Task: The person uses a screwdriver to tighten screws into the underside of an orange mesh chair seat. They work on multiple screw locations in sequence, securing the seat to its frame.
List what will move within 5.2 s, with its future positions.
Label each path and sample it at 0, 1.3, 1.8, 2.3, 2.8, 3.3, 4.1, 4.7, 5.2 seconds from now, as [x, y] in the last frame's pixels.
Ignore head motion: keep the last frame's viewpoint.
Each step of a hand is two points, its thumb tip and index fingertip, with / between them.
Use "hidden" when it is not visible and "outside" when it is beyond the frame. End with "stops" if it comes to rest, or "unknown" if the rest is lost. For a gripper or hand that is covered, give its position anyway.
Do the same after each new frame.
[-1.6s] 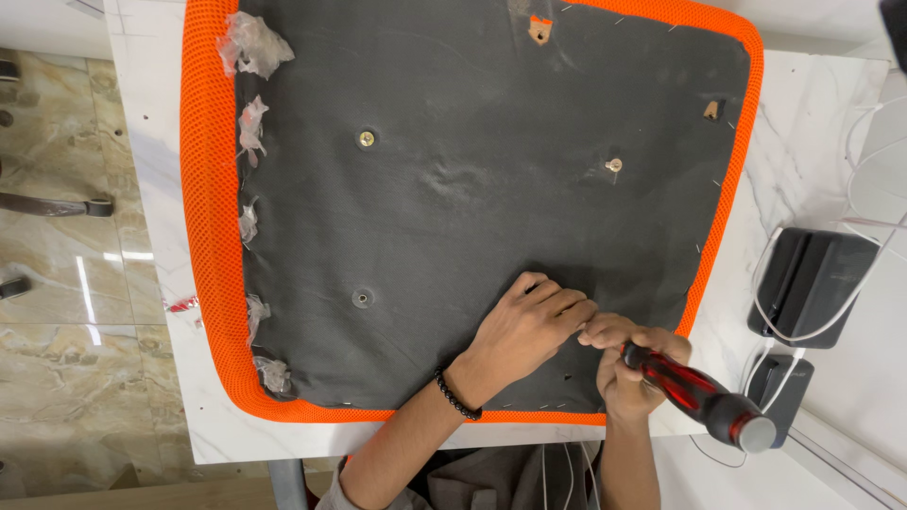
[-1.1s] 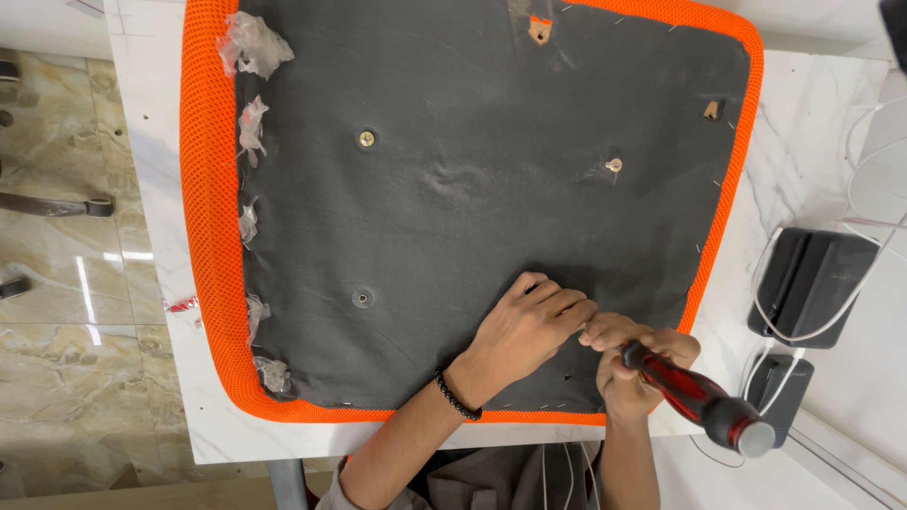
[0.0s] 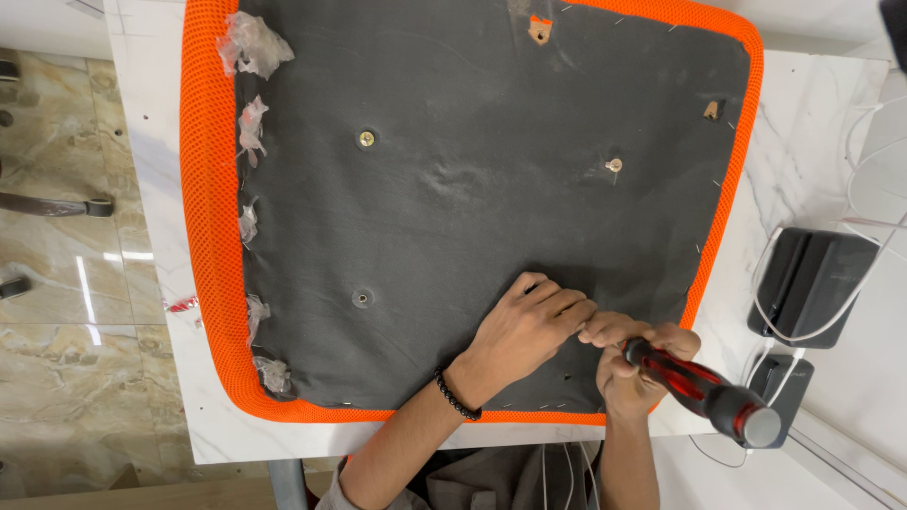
right hand: [631, 371]/[650, 332] [634, 373]/[640, 327] [623, 352]/[622, 327] [630, 370]/[643, 333] [633, 367]/[639, 322] [630, 354]/[627, 325] [631, 373]/[650, 333] [641, 351]/[634, 325] [630, 350]/[630, 324]

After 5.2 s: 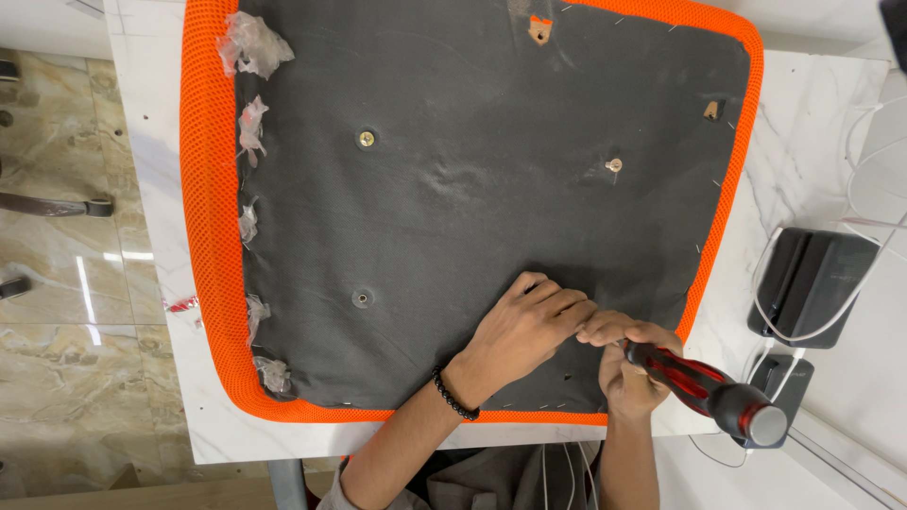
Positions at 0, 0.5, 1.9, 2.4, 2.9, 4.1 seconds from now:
right hand: [631, 350]/[630, 324] [640, 361]/[629, 329] [633, 372]/[644, 337] [644, 372]/[631, 336] [629, 354]/[627, 332] [648, 381]/[654, 324]

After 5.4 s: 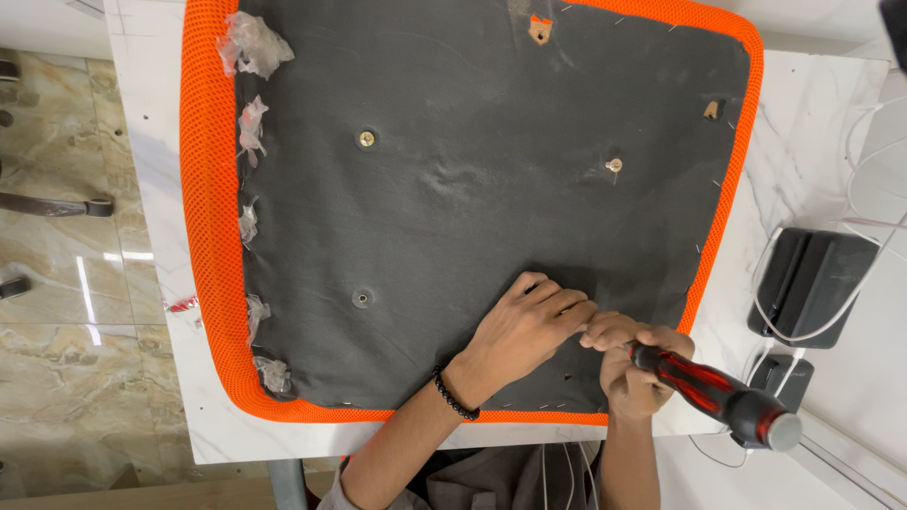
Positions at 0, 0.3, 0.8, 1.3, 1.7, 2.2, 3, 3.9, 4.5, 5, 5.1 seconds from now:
red and black screwdriver: [700, 387] [696, 388] [700, 385] [704, 387] [717, 365] [700, 362] [702, 365] [719, 354] [712, 359] stops
orange mesh chair seat with black underside: [461, 205] [461, 205] [461, 205] [462, 205] [462, 190] stops
left hand: [574, 320]/[585, 313] [574, 319]/[584, 313] [574, 318]/[585, 313] [575, 317]/[589, 312] [575, 304]/[589, 297] stops
right hand: [648, 374]/[641, 334] [645, 379]/[659, 328] [646, 369]/[643, 330] [651, 375]/[645, 330] [649, 357]/[666, 317] [645, 361]/[659, 321] [649, 342]/[654, 311] [662, 357]/[671, 306] [658, 364]/[665, 312] [665, 356]/[656, 310] [656, 356]/[668, 317]

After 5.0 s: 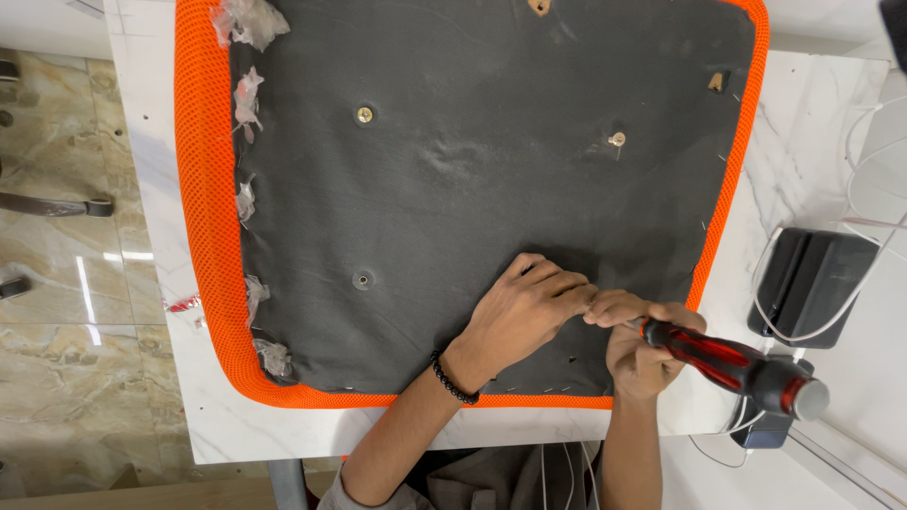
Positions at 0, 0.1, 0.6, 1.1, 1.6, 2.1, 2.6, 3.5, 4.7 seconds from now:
red and black screwdriver: [716, 360] [719, 360] [724, 350] [713, 367] [727, 364] [714, 364] [703, 368] [718, 327] [745, 362]
left hand: [575, 301]/[585, 298] [573, 302]/[585, 297] [575, 303]/[586, 297] [576, 301]/[582, 295] [576, 303]/[586, 296] [578, 294]/[582, 296] [586, 296]/[586, 297] [586, 290]/[596, 284] [605, 305]/[604, 298]
right hand: [665, 354]/[657, 307] [656, 354]/[668, 315] [669, 358]/[675, 297] [654, 340]/[649, 309] [660, 350]/[668, 307] [620, 335]/[641, 311] [613, 329]/[615, 310] [614, 295]/[621, 294] [634, 308]/[635, 307]

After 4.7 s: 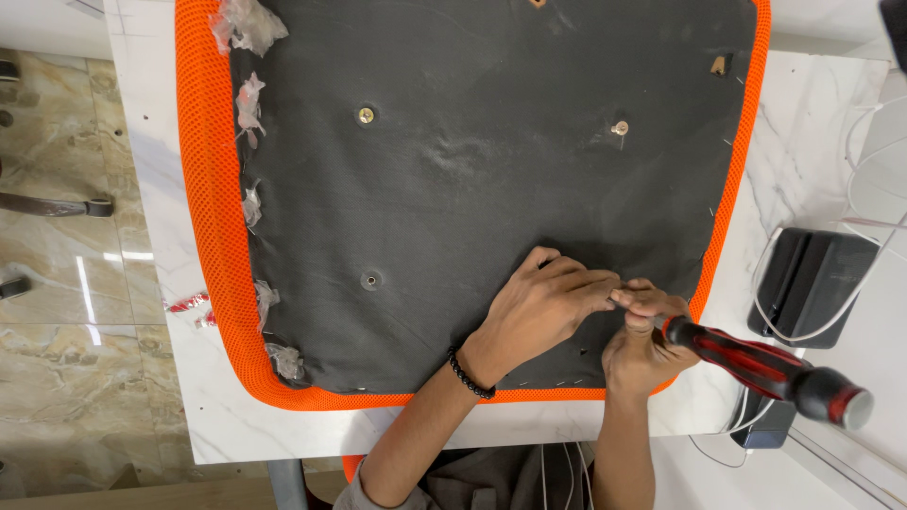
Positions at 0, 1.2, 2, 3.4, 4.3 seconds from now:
red and black screwdriver: [744, 361] [688, 341] [723, 358] [736, 364] [747, 364]
right hand: [633, 308]/[634, 306] [608, 299]/[619, 299] [621, 310]/[626, 301] [627, 313]/[626, 307] [627, 304]/[635, 304]

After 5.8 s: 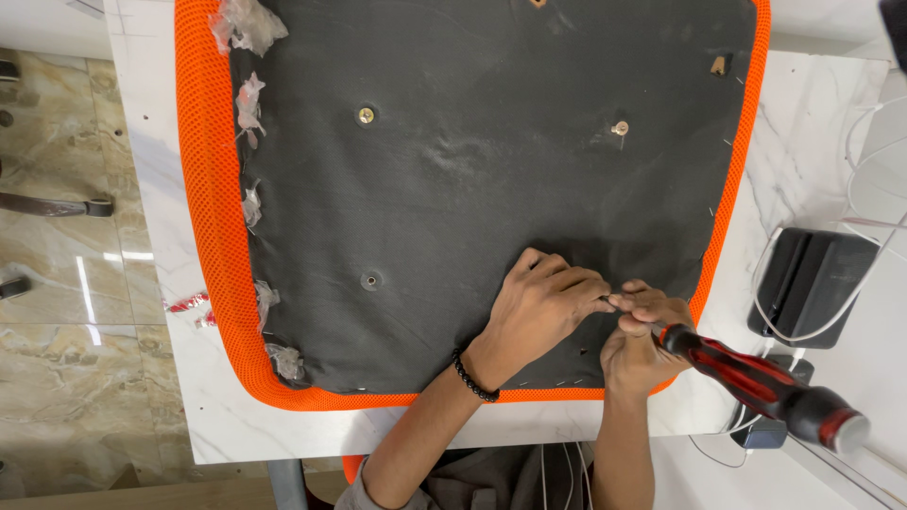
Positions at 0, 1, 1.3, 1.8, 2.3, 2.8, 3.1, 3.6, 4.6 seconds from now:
red and black screwdriver: [741, 375] [732, 378] [741, 375] [764, 346] [720, 385] [712, 364] [724, 351] [758, 368] [584, 242]
left hand: [609, 301]/[595, 295] [606, 300]/[596, 290] [595, 296]/[602, 292] [594, 298]/[605, 295] [591, 296]/[597, 295] [593, 296]/[602, 289] [593, 291]/[599, 282] stops
right hand: [626, 314]/[636, 313] [619, 314]/[629, 312] [629, 319]/[623, 313] [638, 307]/[628, 306] [615, 317]/[613, 313] [616, 302]/[619, 305] [608, 298]/[623, 300] [608, 298]/[625, 302] [622, 267]/[610, 258]

